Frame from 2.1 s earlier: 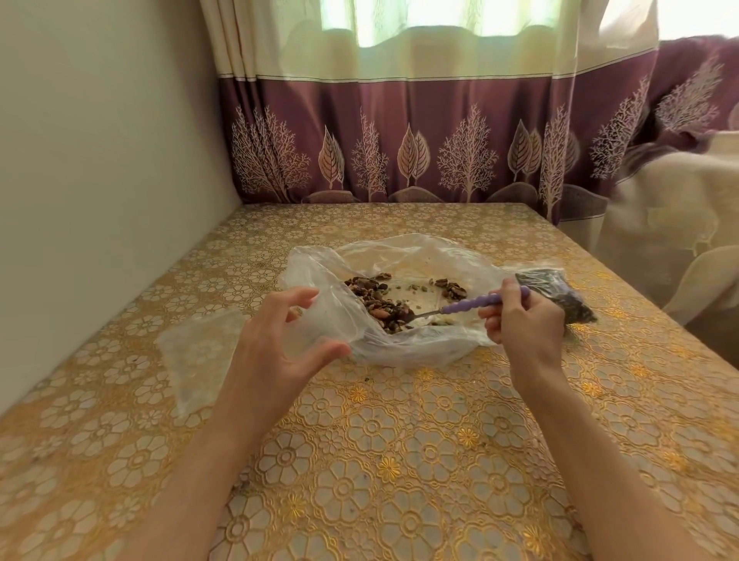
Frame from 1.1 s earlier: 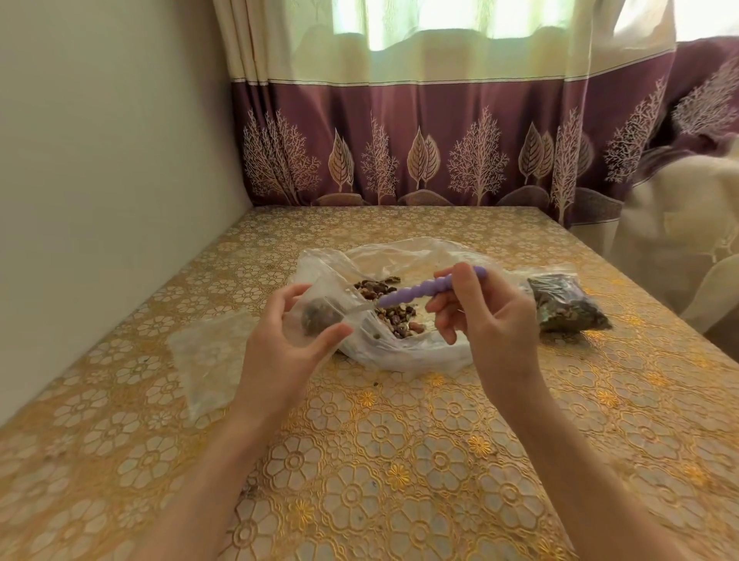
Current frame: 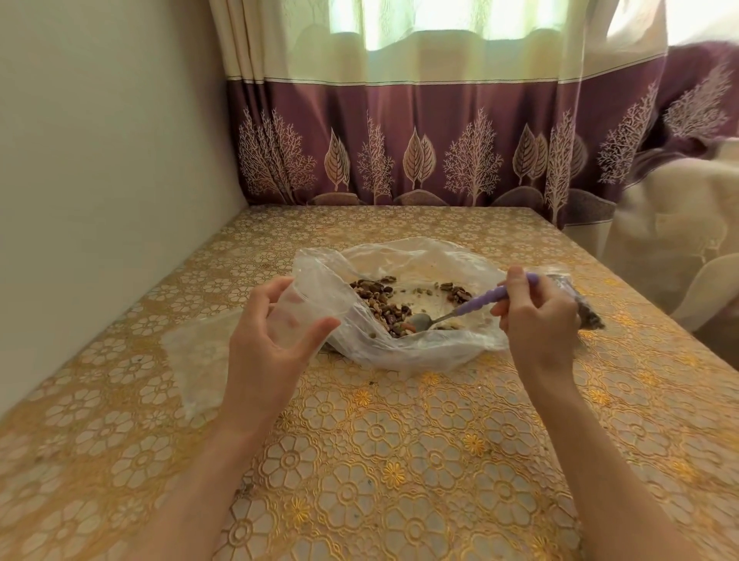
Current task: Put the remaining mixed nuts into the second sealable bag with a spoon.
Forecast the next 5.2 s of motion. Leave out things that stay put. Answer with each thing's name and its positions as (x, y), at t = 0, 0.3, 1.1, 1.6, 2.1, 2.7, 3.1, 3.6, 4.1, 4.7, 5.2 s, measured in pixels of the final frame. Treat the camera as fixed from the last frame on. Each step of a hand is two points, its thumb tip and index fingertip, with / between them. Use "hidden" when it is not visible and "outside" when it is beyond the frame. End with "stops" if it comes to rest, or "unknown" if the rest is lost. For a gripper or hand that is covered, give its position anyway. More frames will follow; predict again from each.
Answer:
metal spoon with purple handle: (469, 307) (446, 312) (426, 289) (378, 300) (470, 300) (445, 321) (431, 326) (421, 289) (464, 284) (440, 309) (456, 301)
small clear sealable bag: (289, 340) (293, 340) (298, 342) (295, 341) (292, 341) (289, 342) (289, 342) (298, 345) stops
left hand: (340, 321)/(298, 278) (344, 324)/(306, 278) (352, 332)/(312, 285) (351, 329)/(308, 280) (341, 324)/(299, 279) (339, 322)/(296, 278) (339, 322)/(296, 279) (350, 335)/(311, 286) (354, 342)/(311, 283) (358, 346)/(320, 285) (354, 342)/(318, 286)
right hand: (515, 262)/(494, 290) (492, 283)/(467, 308) (495, 253)/(466, 280) (438, 277)/(412, 283) (536, 260)/(514, 281) (498, 273)/(475, 302) (492, 287)/(474, 307) (489, 262)/(463, 277) (520, 262)/(494, 280) (488, 284)/(460, 306) (514, 277)/(484, 298)

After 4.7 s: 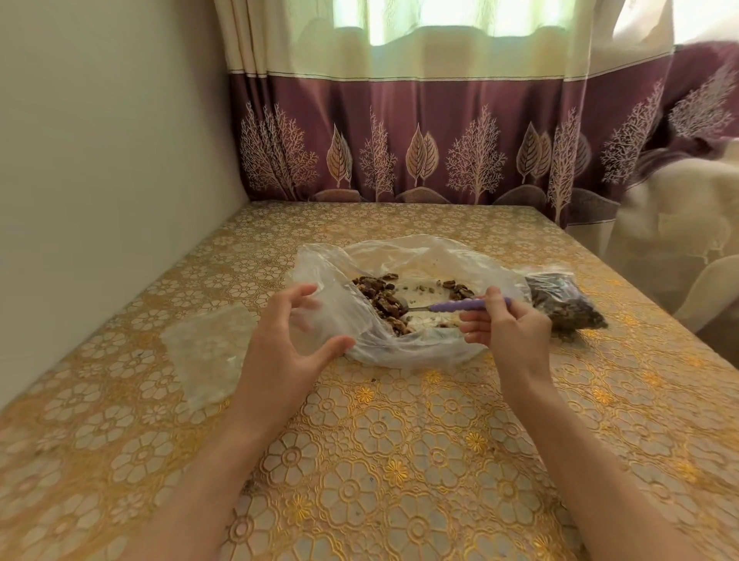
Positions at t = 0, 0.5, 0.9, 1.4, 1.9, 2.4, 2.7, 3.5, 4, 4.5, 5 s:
metal spoon with purple handle: (443, 307) (460, 298) (436, 289) (391, 296) (459, 294) (424, 301) (431, 303) (420, 282) (371, 301) (449, 271) (500, 291)
small clear sealable bag: (303, 345) (301, 344) (300, 344) (295, 342) (295, 339) (296, 340) (296, 340) (293, 342) (294, 343) (289, 343) (281, 335)
left hand: (361, 342)/(322, 281) (357, 338)/(320, 281) (354, 334)/(315, 281) (347, 328)/(304, 279) (344, 326)/(303, 278) (345, 327)/(305, 281) (345, 326)/(307, 279) (340, 319)/(300, 275) (345, 324)/(306, 277) (337, 314)/(294, 276) (317, 301)/(275, 268)
right hand: (492, 282)/(463, 303) (518, 275)/(488, 295) (504, 264)/(474, 285) (460, 279)/(432, 282) (489, 274)/(471, 289) (458, 285)/(430, 303) (473, 289)/(447, 306) (487, 253)/(457, 280) (428, 274)/(405, 282) (512, 250)/(486, 263) (560, 259)/(534, 268)

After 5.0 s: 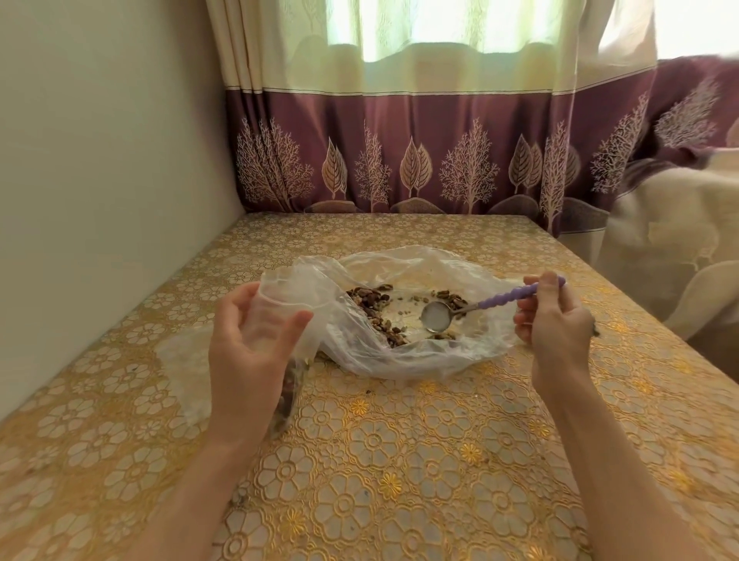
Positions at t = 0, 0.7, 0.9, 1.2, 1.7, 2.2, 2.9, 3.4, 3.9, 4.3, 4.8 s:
metal spoon with purple handle: (492, 302) (473, 325) (476, 323) (484, 313) (432, 261) (347, 262) (440, 281) (414, 285) (438, 285) (428, 258) (373, 252)
small clear sealable bag: (276, 349) (284, 352) (284, 353) (288, 354) (288, 355) (297, 352) (279, 308) (285, 314) (292, 319) stops
left hand: (311, 315)/(269, 282) (321, 321)/(277, 284) (323, 322)/(285, 286) (328, 325)/(292, 286) (341, 341)/(296, 288) (347, 345)/(299, 295) (301, 275)/(285, 251) (316, 296)/(278, 260) (325, 304)/(283, 264) (330, 309)/(287, 265) (330, 301)/(302, 273)
right hand: (550, 270)/(525, 278) (522, 280)/(499, 308) (533, 280)/(509, 304) (546, 276)/(519, 297) (502, 209)/(471, 242) (385, 194)/(375, 231) (479, 251)/(457, 271) (455, 259)/(435, 277) (488, 259)/(465, 277) (490, 230)/(461, 251) (433, 212)/(406, 239)

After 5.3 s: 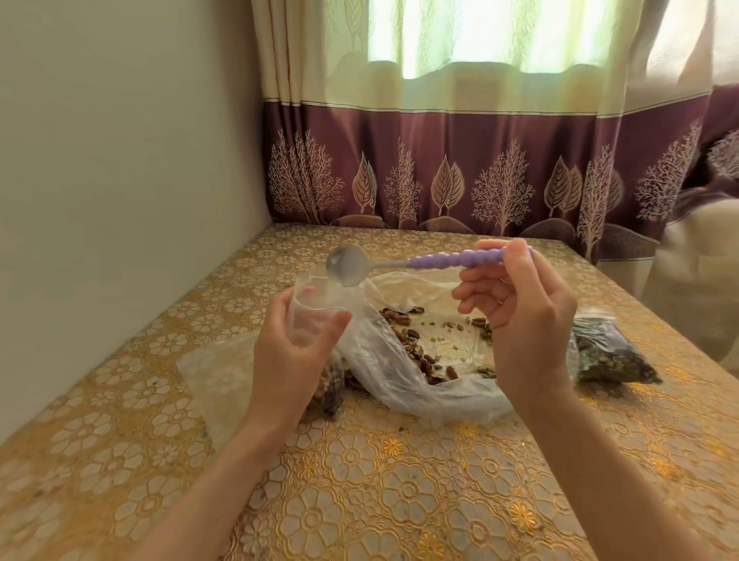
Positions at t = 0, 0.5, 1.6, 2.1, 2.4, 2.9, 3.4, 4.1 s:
metal spoon with purple handle: (430, 261) (483, 305) (470, 321) (452, 262) (402, 279) (438, 261) (491, 307) (446, 329)
left hand: (351, 315)/(317, 286) (345, 315)/(320, 289) (346, 320)/(322, 295) (354, 321)/(327, 292) (351, 317)/(330, 296) (346, 314)/(321, 289) stops
right hand: (505, 244)/(469, 254) (540, 276)/(514, 295) (529, 296)/(498, 317) (532, 232)/(491, 258) (471, 239)/(438, 267) (514, 242)/(480, 258) (540, 278)/(511, 295) (498, 300)/(474, 323)

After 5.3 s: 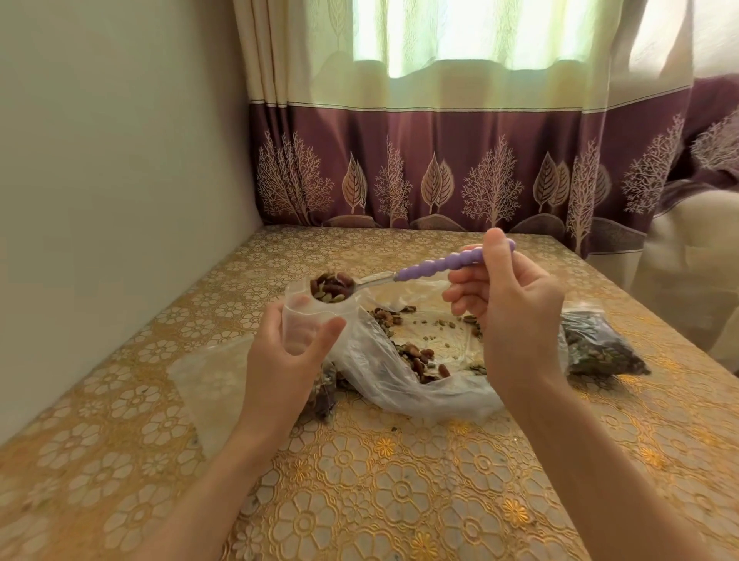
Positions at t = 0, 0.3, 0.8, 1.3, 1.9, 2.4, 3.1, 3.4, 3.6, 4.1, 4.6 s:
metal spoon with purple handle: (412, 272) (389, 281) (452, 264) (499, 315) (459, 331) (468, 310) (383, 252) (386, 247) (442, 250) (470, 300) (429, 314)
left hand: (342, 320)/(316, 303) (337, 317)/(316, 301) (330, 313)/(302, 289) (329, 316)/(301, 291) (329, 317)/(304, 293) (336, 318)/(310, 292) (336, 318)/(310, 293) (330, 316)/(298, 286) (328, 316)/(297, 289) stops
right hand: (490, 230)/(453, 263) (454, 247)/(427, 265) (528, 250)/(496, 260) (557, 270)/(525, 291) (513, 292)/(488, 312) (533, 280)/(503, 300) (447, 188)/(420, 227) (455, 193)/(425, 225) (517, 215)/(480, 243) (506, 274)/(480, 291) (476, 290)/(452, 309)

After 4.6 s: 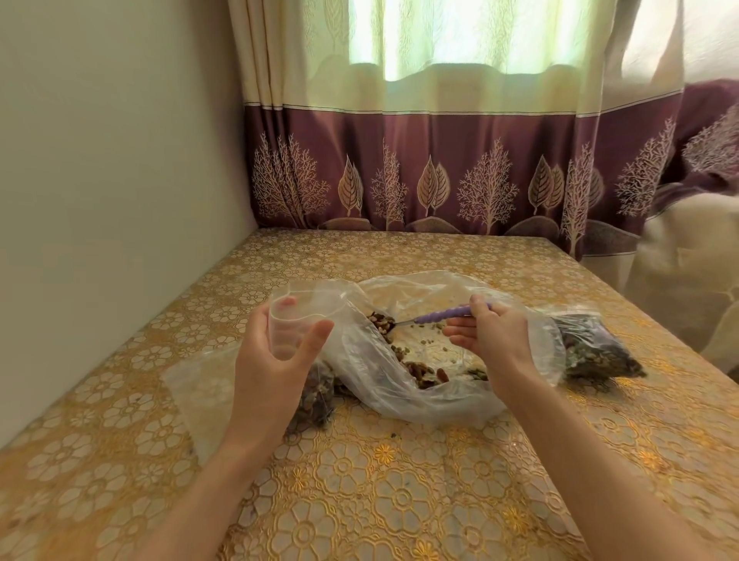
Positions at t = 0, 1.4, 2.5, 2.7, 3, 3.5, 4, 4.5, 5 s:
metal spoon with purple handle: (427, 318) (405, 262) (489, 325) (507, 329) (500, 339) (466, 344) (469, 296) (386, 254) (444, 255)
right hand: (474, 294)/(450, 314) (478, 216)/(441, 249) (549, 284)/(514, 308) (566, 283)/(533, 309) (560, 289)/(531, 317) (524, 306)/(499, 331) (539, 266)/(505, 287) (456, 193)/(423, 232) (518, 218)/(483, 244)

